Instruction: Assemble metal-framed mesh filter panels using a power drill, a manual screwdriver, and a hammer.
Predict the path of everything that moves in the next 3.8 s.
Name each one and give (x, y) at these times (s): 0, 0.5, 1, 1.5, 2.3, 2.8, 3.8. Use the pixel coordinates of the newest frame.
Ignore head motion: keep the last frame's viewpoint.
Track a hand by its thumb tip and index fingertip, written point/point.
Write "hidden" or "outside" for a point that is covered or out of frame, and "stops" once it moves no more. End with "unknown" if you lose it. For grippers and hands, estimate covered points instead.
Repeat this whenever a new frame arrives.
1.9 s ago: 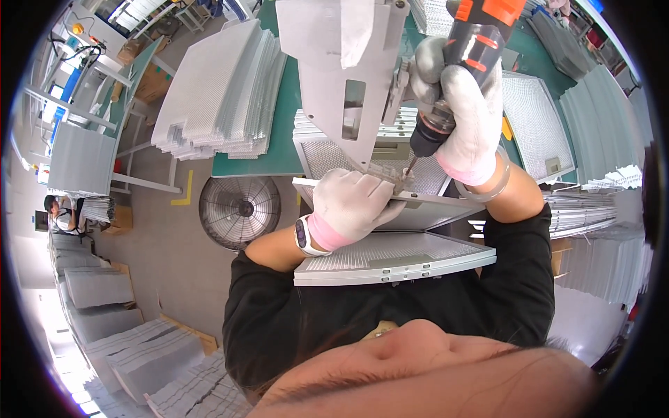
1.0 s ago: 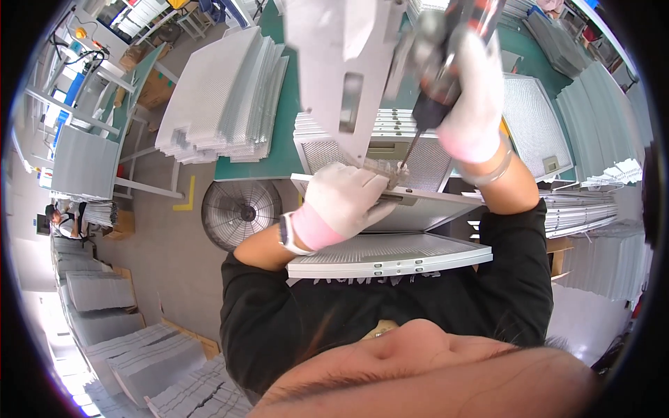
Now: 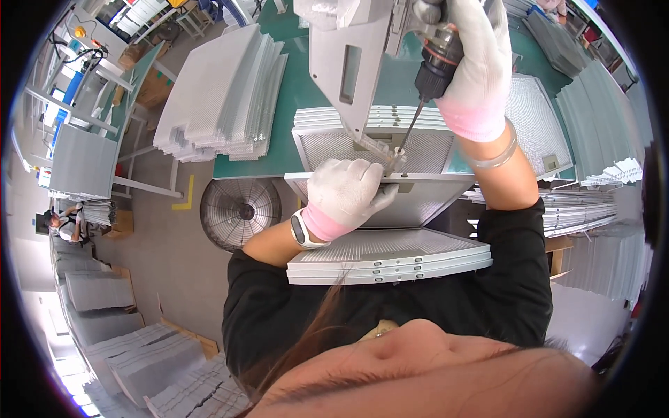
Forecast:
orange and black power drill with screw feeder: (443, 47) (441, 52) (446, 58) (443, 53) (462, 25) (445, 48) (443, 64)
metal-framed mesh filter panel: (383, 199) (390, 202) (391, 202) (389, 205) (391, 246) stops
metal-framed mesh filter panel: (376, 155) (376, 155) (376, 155) (376, 155) (382, 188) (384, 198) (391, 202)
left hand: (388, 187)/(374, 178) (395, 191)/(379, 186) (401, 192)/(377, 192) (390, 191)/(379, 179) (379, 165)/(385, 144) (389, 186)/(376, 176) (397, 193)/(387, 182)
right hand: outside (425, 49)/(407, 38) (424, 74)/(420, 35) (438, 25)/(412, 21) outside (502, 26)/outside (417, 92)/(410, 50)

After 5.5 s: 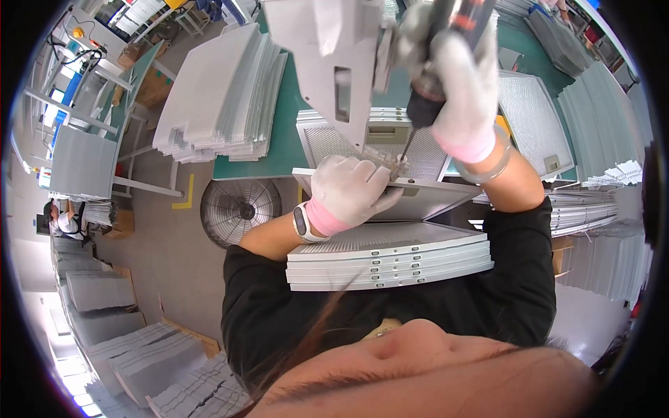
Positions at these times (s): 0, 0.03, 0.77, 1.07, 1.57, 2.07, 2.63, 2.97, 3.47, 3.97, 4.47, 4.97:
orange and black power drill with screw feeder: (445, 50) (450, 55) (457, 68) (473, 37) (469, 24) (462, 54) (460, 61) (459, 64) (475, 22) (475, 15) (458, 53) (452, 63)
metal-framed mesh filter panel: (387, 196) (389, 196) (396, 200) (393, 191) (394, 249) stops
metal-framed mesh filter panel: (376, 150) (376, 150) (376, 150) (376, 150) (387, 162) (389, 192) (398, 193) (399, 193) (394, 194) (394, 241) stops
metal-framed mesh filter panel: hidden hidden hidden hidden (381, 144) (381, 144) (381, 144) (381, 144) (381, 144) (386, 178) (391, 191) (397, 190)
left hand: (397, 187)/(379, 183) (397, 187)/(379, 184) (401, 191)/(383, 186) (375, 188)/(388, 148) (381, 139)/(383, 115) (394, 182)/(377, 178) (399, 184)/(380, 184) (399, 185)/(377, 184) (355, 197)/(381, 159) (383, 163)/(383, 146) (396, 179)/(379, 175) (399, 183)/(379, 181)
right hand: (455, 36)/(434, 7) (443, 48)/(423, 23) (427, 97)/(432, 44) outside outside outside (444, 67)/(429, 44) (438, 85)/(430, 54) outside outside (522, 45)/(515, 2) (443, 68)/(426, 43)

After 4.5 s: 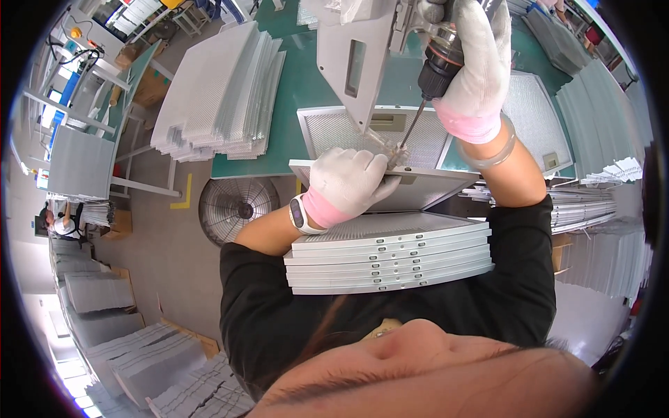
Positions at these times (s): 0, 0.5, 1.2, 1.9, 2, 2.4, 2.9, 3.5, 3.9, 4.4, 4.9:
orange and black power drill with screw feeder: (445, 47) (440, 57) (461, 25) (450, 43) (452, 50) (435, 49) (435, 48) (457, 57) (456, 63) (449, 18) outside
stack of metal-framed mesh filter panels: (392, 284) (392, 284) (392, 284) (392, 284) (392, 284) (392, 284) (392, 284) (392, 284) (392, 284) (392, 284) (383, 186)
metal-framed mesh filter panel: (392, 273) (392, 273) (392, 273) (392, 273) (392, 273) (392, 273) (392, 273) (392, 273) (392, 273) (392, 273) (384, 189)
metal-framed mesh filter panel: (392, 265) (392, 265) (392, 265) (392, 265) (392, 265) (392, 265) (392, 265) (392, 265) (392, 265) (392, 265) (383, 177)
metal-framed mesh filter panel: (391, 257) (391, 257) (391, 257) (391, 257) (391, 257) (391, 257) (391, 257) (391, 257) (391, 257) (391, 257) (382, 171)
metal-framed mesh filter panel: (391, 249) (391, 249) (391, 249) (391, 249) (391, 249) (391, 249) (391, 249) (391, 249) (391, 249) (391, 249) (382, 165)
metal-framed mesh filter panel: (391, 229) (391, 229) (391, 229) (391, 229) (391, 229) (391, 229) (391, 229) (391, 229) (391, 229) (391, 229) (378, 157)
metal-framed mesh filter panel: (387, 188) (392, 187) (389, 187) (389, 219) (389, 219) (389, 219) (389, 219) (389, 219) (389, 219) (389, 219) (379, 153)
metal-framed mesh filter panel: (374, 138) (374, 138) (374, 138) (386, 181) (387, 183) (391, 183) (392, 182) (393, 181) (391, 182) (379, 174) (378, 146)
left hand: (391, 176)/(374, 173) (394, 180)/(374, 179) (360, 195)/(376, 151) (390, 168)/(370, 164) (392, 171)/(376, 164) (395, 174)/(378, 166) (394, 177)/(378, 168) (396, 176)/(382, 169) (393, 181)/(379, 172) (375, 163)/(383, 129) (285, 205)/(311, 143)
right hand: (510, 35)/outside (431, 62)/(415, 39) outside outside outside (423, 50)/(419, 24) (437, 49)/(428, 24) (442, 66)/(429, 40) (432, 87)/(430, 42) outside (554, 49)/(569, 16)

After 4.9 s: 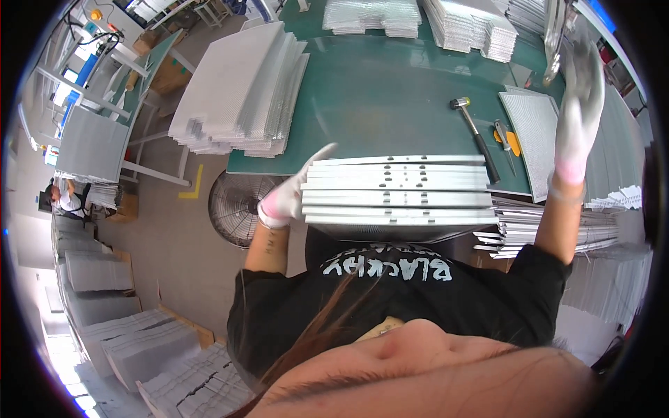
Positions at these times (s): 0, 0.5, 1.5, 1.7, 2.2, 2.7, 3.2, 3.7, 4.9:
stack of metal-framed mesh filter panels: (397, 195) (389, 176) (443, 147) (463, 130) (460, 107) (447, 101) (426, 89) hidden (426, 95)
hammer with yellow tip and black handle: (476, 136) (476, 136) (476, 136) (485, 149) (523, 181) (524, 173) (562, 155) (627, 199) (631, 186)
left hand: (303, 206)/(330, 147) (334, 199)/(333, 170) (415, 85)/(469, 74) (383, 80)/(432, 59) (418, 108)/(470, 61) (431, 127)/(485, 71) (452, 141)/(498, 84) unknown
right hand: (570, 80)/(588, 48) (437, 204)/(447, 162) (432, 125)/(428, 109) (463, 140)/(467, 121) (487, 185)/(514, 176) (487, 189)/(515, 168) (563, 204)/(565, 161) (584, 229)/(613, 196) (583, 225)/(614, 179)

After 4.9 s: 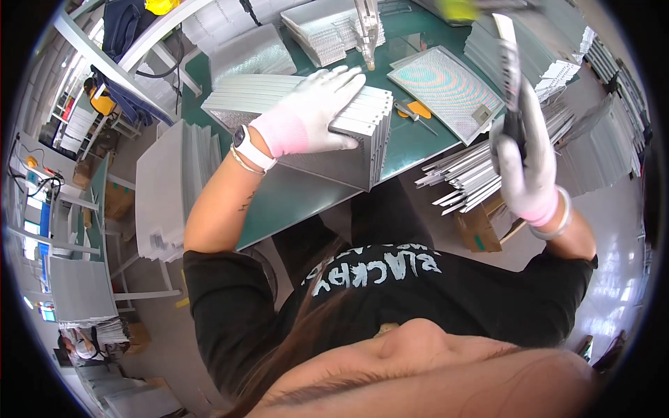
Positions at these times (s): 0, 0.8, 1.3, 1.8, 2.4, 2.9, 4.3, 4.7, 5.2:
stack of metal-framed mesh filter panels: (303, 131) (303, 130) (300, 131) (299, 118) (297, 119) (292, 117) (302, 198) (340, 205) (345, 219)
hammer with yellow tip and black handle: (511, 78) (430, 133) (424, 139) (454, 127) (411, 123) (383, 134) (397, 133) stops
left hand: (351, 141)/(363, 75) (352, 138)/(361, 74) (350, 141)/(361, 78) (351, 112)/(354, 59) (349, 113)/(346, 58) (347, 112)/(344, 58) (264, 253)/(266, 232) (311, 270)/(278, 233) (317, 274)/(306, 248)
right hand: (500, 143)/(502, 83) (473, 170)/(443, 127) (452, 180)/(433, 142) (438, 140)/(457, 123) (392, 152)/(409, 117) (372, 176)/(385, 136) (372, 196)/(363, 164) (402, 219)/(385, 188) (401, 217)/(391, 195)

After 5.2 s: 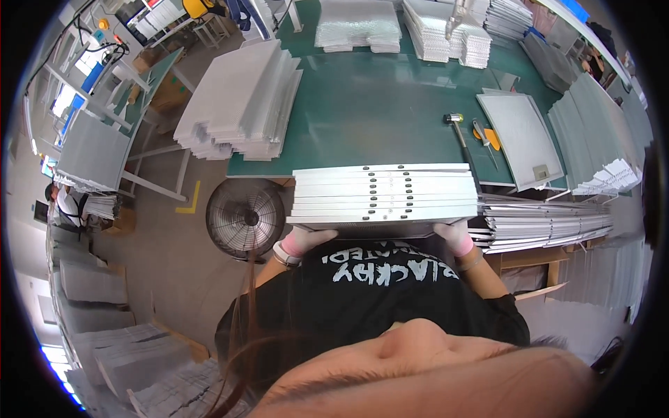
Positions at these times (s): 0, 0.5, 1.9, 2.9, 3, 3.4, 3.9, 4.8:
stack of metal-framed mesh filter panels: (385, 199) (404, 210) (630, 134) (614, 118) stops
metal-framed mesh filter panel: (521, 138) (521, 138) (521, 138) (524, 144) (526, 139) (460, 132) (378, 131) (380, 125)
metal-framed mesh filter panel: hidden hidden (540, 127) (527, 142) (529, 137) (462, 127) (378, 126) (380, 116)
left hand: (333, 235)/(335, 206) (364, 235)/(360, 184) (410, 115)/(405, 88) (493, 103)/(487, 99) (492, 97)/(486, 94) (395, 113)/(391, 113) (315, 146)/(303, 125) (314, 145)/(306, 130)
right hand: (434, 222)/(436, 198) (464, 235)/(464, 178) (639, 151)/(634, 153) (534, 191)/(547, 196) (536, 192)/(549, 195) (513, 180)/(517, 172) (447, 141)/(450, 128) (450, 143)/(456, 127)

